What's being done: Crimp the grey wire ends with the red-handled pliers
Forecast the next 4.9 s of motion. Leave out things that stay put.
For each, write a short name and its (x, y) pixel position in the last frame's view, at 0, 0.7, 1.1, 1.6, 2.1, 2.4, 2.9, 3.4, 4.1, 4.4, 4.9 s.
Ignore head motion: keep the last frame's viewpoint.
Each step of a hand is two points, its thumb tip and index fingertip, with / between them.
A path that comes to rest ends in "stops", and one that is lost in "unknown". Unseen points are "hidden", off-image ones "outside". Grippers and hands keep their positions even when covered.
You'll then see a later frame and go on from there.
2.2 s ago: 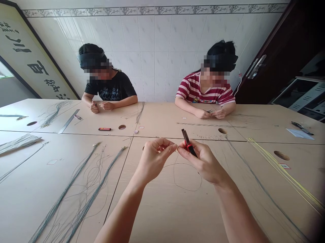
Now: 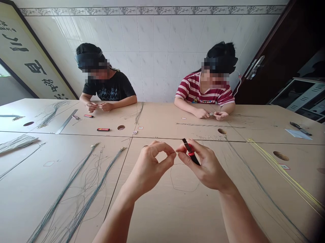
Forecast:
red-handled pliers: (191, 153) (192, 153) (195, 154) (194, 153) (199, 146) (198, 147) (197, 147) (197, 147) (197, 148) (197, 150) (196, 147)
left hand: (173, 155)/(175, 161) (178, 156)/(179, 154) (177, 154)/(178, 158) (179, 154)/(175, 163) (181, 149)/(180, 150) (181, 147)/(178, 153) (180, 148)/(179, 153) (181, 148)/(180, 154) (182, 152)/(177, 156) (182, 153)/(176, 157) (173, 146)/(174, 149)
right hand: (179, 153)/(179, 155) (180, 153)/(185, 158) (182, 153)/(186, 158) (181, 151)/(187, 157) (185, 147)/(187, 155) (183, 147)/(185, 157) (183, 147)/(185, 157) (183, 147)/(186, 158) (183, 150)/(184, 161) (183, 152)/(185, 162) (182, 149)/(185, 156)

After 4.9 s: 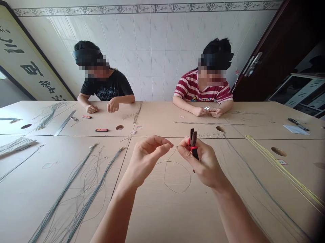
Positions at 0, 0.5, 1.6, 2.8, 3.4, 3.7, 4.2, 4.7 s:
red-handled pliers: (193, 145) (191, 147) (191, 146) (188, 147) (190, 146) (188, 146) (189, 146) (203, 142)
thin grey wire: (177, 192) (177, 192) (177, 192) (177, 193) (177, 191) (177, 192) (178, 194) (184, 192)
left hand: (170, 145)/(171, 147) (174, 150)/(176, 153) (173, 147)/(176, 148) (172, 146)/(172, 153) (176, 147)/(175, 149) (174, 145)/(173, 150) (175, 146)/(174, 152) (179, 150)/(184, 157)
right hand: (179, 147)/(183, 155) (179, 147)/(181, 154) (178, 146)/(181, 152) (177, 148)/(178, 152) (178, 148)/(181, 155) (177, 148)/(180, 154) (177, 149)/(181, 155) (190, 141)/(191, 150)

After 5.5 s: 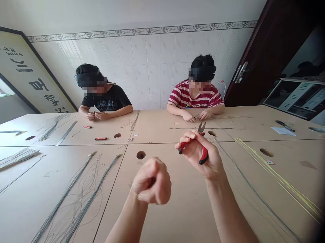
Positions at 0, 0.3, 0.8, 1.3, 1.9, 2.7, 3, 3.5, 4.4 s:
red-handled pliers: (197, 140) (196, 142) (199, 139) (180, 144) (173, 156) (190, 147) (191, 146) (184, 147) (181, 155)
thin grey wire: (165, 152) (152, 134) (169, 182) (154, 157) (152, 158) (166, 190) (161, 175) (161, 158) (164, 149)
left hand: (154, 160)/(158, 199) (112, 116)/(123, 104) (177, 156)/(184, 181) (137, 154)/(157, 183) (149, 133)/(160, 134) (187, 172)/(190, 203) (172, 155)/(175, 168) (149, 153)/(158, 182) (156, 142)/(166, 146)
right hand: (193, 133)/(197, 136) (191, 135)/(194, 142) (193, 132)/(196, 138) (176, 139)/(180, 144) (163, 158)/(166, 165) (185, 142)/(189, 147) (185, 143)/(186, 150) (176, 143)/(180, 152) (170, 151)/(169, 152)

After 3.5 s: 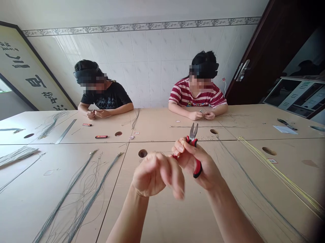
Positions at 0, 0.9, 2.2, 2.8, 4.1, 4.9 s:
red-handled pliers: (191, 146) (188, 154) (183, 153) stops
thin grey wire: (169, 157) (170, 148) (162, 166) (162, 165) (163, 147) (165, 148)
left hand: (157, 152)/(168, 183) (162, 140)/(172, 145) (164, 148)/(165, 155) (163, 148)/(164, 155) (158, 148)/(157, 154) (160, 150)/(159, 156)
right hand: (183, 142)/(187, 150) (176, 150)/(176, 150) (174, 149)/(175, 151) (172, 150)/(172, 151) (183, 149)/(183, 153) (185, 149)/(185, 153)

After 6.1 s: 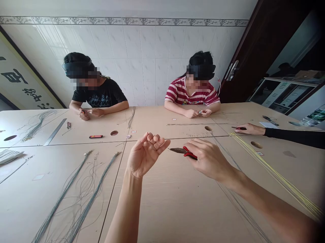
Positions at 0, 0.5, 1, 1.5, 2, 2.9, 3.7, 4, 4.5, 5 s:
red-handled pliers: (185, 152) (186, 159) (186, 163) (185, 164) (186, 165) (185, 166) (176, 172) (179, 165) (181, 157) (182, 158)
thin grey wire: (168, 149) (167, 157) (168, 162) (167, 163) (167, 164) (167, 164) (166, 163) (166, 159) (169, 152) (172, 154)
left hand: (148, 132)/(147, 142) (160, 135)/(159, 141) (168, 139)/(164, 147) (167, 139)/(163, 147) (167, 140)/(164, 147) (164, 139)/(162, 145) (151, 139)/(151, 144) (151, 138)/(154, 144) (166, 152)/(168, 144) (171, 155)/(172, 156)
right hand: (189, 150)/(188, 155) (194, 155)/(191, 161) (197, 158)/(193, 164) (198, 159)/(193, 165) (198, 160)/(193, 167) (196, 161)/(192, 167) (167, 167)/(169, 176) (168, 162)/(171, 170) (173, 154)/(176, 159) (175, 155)/(178, 160)

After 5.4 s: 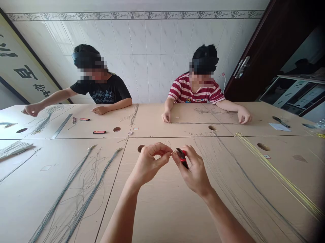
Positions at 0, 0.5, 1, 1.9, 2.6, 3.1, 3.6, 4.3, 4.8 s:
red-handled pliers: (182, 157) (183, 157) (215, 145) (189, 145) (196, 147) (215, 146) (193, 148) (192, 152) (198, 149)
thin grey wire: (172, 153) (172, 153) (162, 138) (177, 147) (155, 140) (186, 150) (163, 145) (178, 145) (178, 153)
left hand: (171, 154)/(173, 155) (171, 154)/(172, 155) (105, 132)/(113, 137) unknown
right hand: (175, 155)/(178, 160) (176, 155)/(179, 161) (204, 142)/(206, 147) (181, 143)/(185, 149) (185, 144)/(190, 151) (199, 141)/(202, 147) (184, 145)/(187, 151) (183, 149)/(183, 152) (185, 146)/(187, 150)

